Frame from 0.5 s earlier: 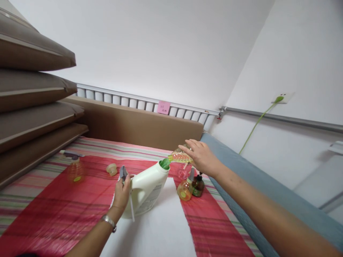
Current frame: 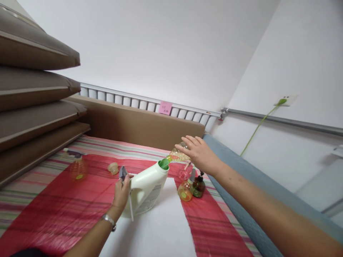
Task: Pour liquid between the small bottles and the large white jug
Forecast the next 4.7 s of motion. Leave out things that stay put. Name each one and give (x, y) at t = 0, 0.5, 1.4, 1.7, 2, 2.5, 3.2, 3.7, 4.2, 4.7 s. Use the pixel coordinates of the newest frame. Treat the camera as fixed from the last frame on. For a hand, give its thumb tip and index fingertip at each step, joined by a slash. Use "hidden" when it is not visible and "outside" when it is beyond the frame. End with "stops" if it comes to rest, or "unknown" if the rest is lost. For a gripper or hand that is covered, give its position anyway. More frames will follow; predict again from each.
large white detergent jug: (147, 188) (143, 189) (141, 190) (140, 190) (139, 190) (141, 189) (144, 185) stops
ribbed yellow spray bottle: (180, 153) (174, 151) (169, 148) (169, 148) (171, 148) (181, 185) (138, 228) (135, 224) (128, 239) (120, 239)
gray spray head with tube: (123, 173) (120, 174) (117, 174) (116, 174) (115, 174) (110, 173) (103, 163) (120, 193) (116, 207) (120, 207)
left hand: (129, 175)/(134, 177) (125, 175)/(131, 179) (123, 175)/(129, 179) (122, 175)/(129, 179) (121, 175)/(128, 178) (115, 173)/(123, 176) (108, 169)/(121, 169) (128, 200)/(137, 194) (131, 212)/(133, 216) (126, 250)/(124, 208)
right hand: (193, 151)/(176, 146) (181, 150)/(167, 146) (178, 147)/(163, 144) (178, 148)/(163, 143) (182, 149)/(167, 142) (178, 193)/(183, 170) (136, 256)/(143, 209) (130, 252)/(140, 203) outside/(131, 210) outside/(128, 213)

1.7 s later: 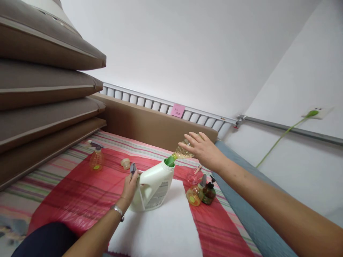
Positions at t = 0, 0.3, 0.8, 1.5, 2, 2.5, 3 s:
ribbed yellow spray bottle: (185, 150) (187, 150) (195, 187) (151, 221) (149, 216) (144, 228) (138, 226)
gray spray head with tube: (133, 168) (132, 168) (128, 166) (128, 156) (139, 185) (137, 196) (138, 198)
left hand: (139, 170)/(144, 174) (138, 170)/(143, 174) (132, 167)/(138, 171) (133, 162)/(142, 164) (148, 192)/(153, 189) (152, 204)/(152, 208) (145, 236)/(142, 200)
right hand: (194, 150)/(180, 144) (198, 153)/(184, 144) (192, 194)/(197, 173) (149, 246)/(155, 204) (145, 240)/(154, 198) (140, 248)/(146, 203) (128, 244)/(143, 206)

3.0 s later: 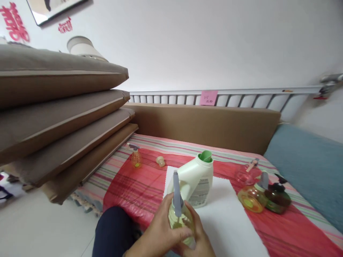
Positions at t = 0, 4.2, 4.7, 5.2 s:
ribbed yellow spray bottle: (181, 222) (129, 168) stops
gray spray head with tube: (177, 194) (125, 153) stops
round yellow spray bottle: (252, 198) (255, 198) (252, 198) (274, 217)
gray spray head with pale green trigger: (263, 181) (274, 180) (265, 179) (312, 201)
right hand: (174, 237)/(183, 202) (252, 188)/(254, 186) (248, 185)/(251, 186) (282, 208)/(282, 207)

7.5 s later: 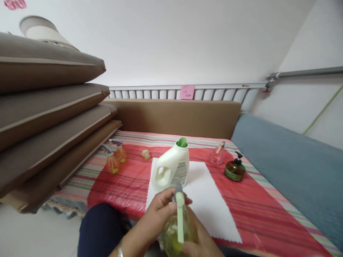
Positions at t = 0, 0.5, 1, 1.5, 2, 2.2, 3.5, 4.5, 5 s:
round yellow spray bottle: (178, 236) (178, 240) (186, 229) (184, 228) (184, 224) (185, 222) (183, 226) (182, 221) (193, 222)
gray spray head with pale green trigger: (180, 198) (183, 205) (190, 197) (180, 192) (182, 193) (179, 189) (167, 211) (140, 186) (145, 163)
left hand: (182, 205)/(187, 199) (185, 217)/(190, 208) (188, 209)/(187, 199) (187, 207)/(185, 198) (186, 208)/(187, 198) (186, 202)/(182, 194) (180, 207)/(176, 209) (154, 188)/(153, 195) (151, 164)/(158, 163)
right hand: (185, 249)/(172, 201) (184, 255)/(172, 201) (182, 231)/(185, 204) (177, 228)/(182, 199) (178, 232)/(183, 200) (179, 232)/(183, 200) (177, 235)/(182, 201) (181, 236)/(184, 202) (191, 231)/(193, 203)

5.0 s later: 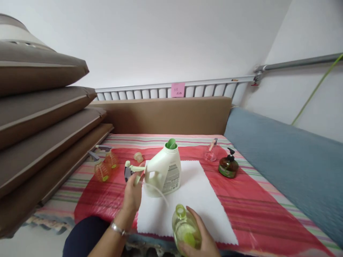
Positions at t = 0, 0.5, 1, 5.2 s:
large white detergent jug: (165, 170) (169, 174) (173, 179) hidden
round yellow spray bottle: (186, 230) (200, 215) (229, 163) (204, 139)
gray spray head with pale green trigger: (130, 171) (139, 168) (147, 166) hidden
right hand: (184, 241)/(186, 208) (199, 226)/(200, 197) (224, 172)/(228, 148) (212, 139)/(192, 137)

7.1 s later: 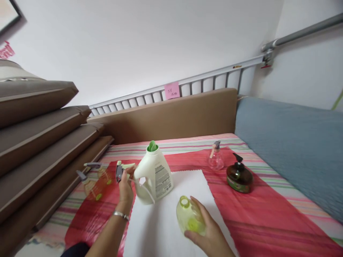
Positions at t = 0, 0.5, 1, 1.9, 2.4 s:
round yellow spray bottle: (190, 217) (180, 227) (181, 224) (176, 227) (173, 230)
gray spray head with pale green trigger: (121, 171) (112, 176) (151, 198) (152, 193) (150, 193)
left hand: (124, 169)/(132, 166) (122, 176)/(134, 171) (160, 197)/(169, 192) (163, 196)/(168, 194) (159, 196)/(161, 191)
right hand: (189, 228)/(190, 196) (179, 249)/(182, 208) (179, 249)/(182, 203) (174, 254)/(179, 208) (172, 255)/(175, 209)

